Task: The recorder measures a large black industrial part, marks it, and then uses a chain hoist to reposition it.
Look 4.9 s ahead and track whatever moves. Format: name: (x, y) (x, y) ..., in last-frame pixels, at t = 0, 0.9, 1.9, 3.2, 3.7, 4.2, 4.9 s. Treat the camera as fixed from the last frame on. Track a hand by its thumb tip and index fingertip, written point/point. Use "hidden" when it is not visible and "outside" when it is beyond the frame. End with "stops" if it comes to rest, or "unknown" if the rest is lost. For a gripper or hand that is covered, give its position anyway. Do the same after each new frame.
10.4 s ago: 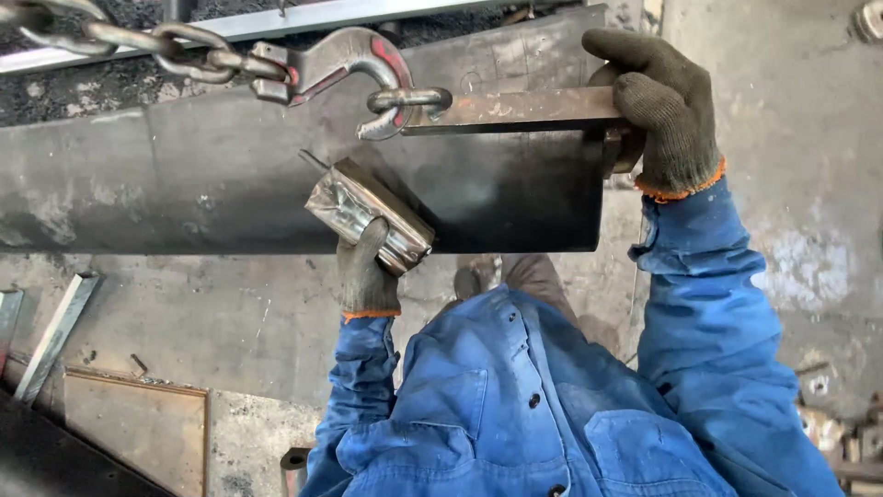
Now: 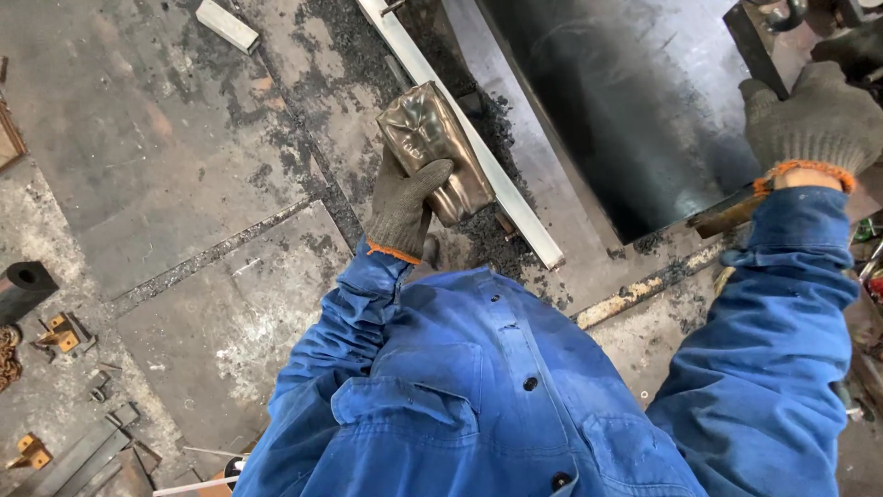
plastic-wrapped hoist remote control: (436, 152) (439, 166) (448, 155) (515, 166) (535, 173) (526, 191) (517, 213)
large curved black steel plate: hidden (608, 107) (634, 110) hidden hidden (640, 191) (620, 158)
steel lifting clamp with ring: hidden (733, 96) (762, 138) hidden hidden (815, 357) (755, 298)
hoist hook with chain: hidden hidden hidden hidden hidden (851, 293) (770, 235)
left hand: (444, 167)/(420, 123) (445, 186)/(426, 134) (450, 168)/(435, 123) (514, 176)/(502, 135) (544, 161)/(534, 135) (536, 175)/(531, 151) (528, 194)/(527, 173)

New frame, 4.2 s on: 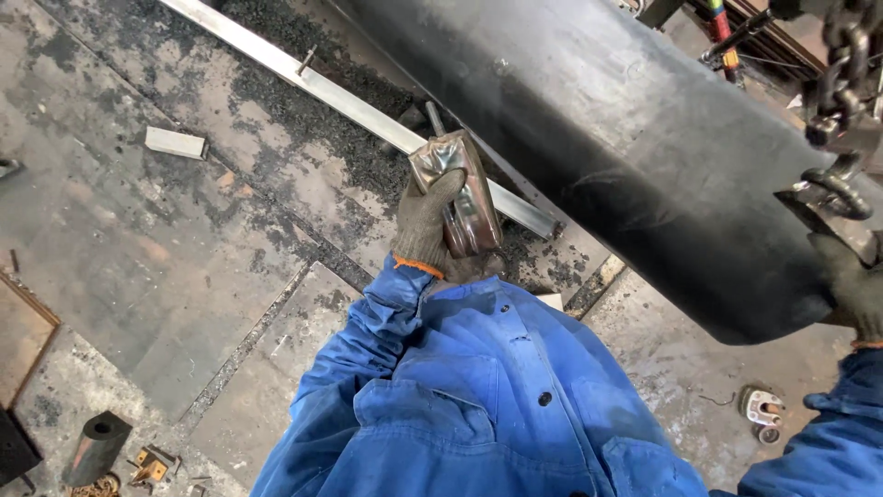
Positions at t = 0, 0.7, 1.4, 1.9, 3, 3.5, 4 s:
plastic-wrapped hoist remote control: (457, 193) (461, 215) (445, 230) (441, 233) (459, 228) (454, 237) (460, 242)
large curved black steel plate: (593, 131) (549, 115) (520, 101) (520, 90) (527, 104) (539, 108) (552, 112)
steel lifting clamp with ring: (835, 224) (736, 195) (673, 168) (664, 141) (668, 171) (671, 177) (675, 184)
hoist hook with chain: (844, 145) (724, 128) (661, 115) (649, 90) (651, 134) (655, 141) (660, 148)
left hand: (457, 176)/(448, 154) (462, 195)/(456, 173) (444, 210)/(432, 193) (438, 214)/(429, 198) (457, 207)/(448, 198) (454, 216)/(443, 203) (463, 220)/(452, 208)
right hand: (811, 239)/(816, 239) (722, 216)/(760, 240) (665, 186)/(701, 199) (660, 159)/(696, 173) (668, 178)/(691, 190) unknown

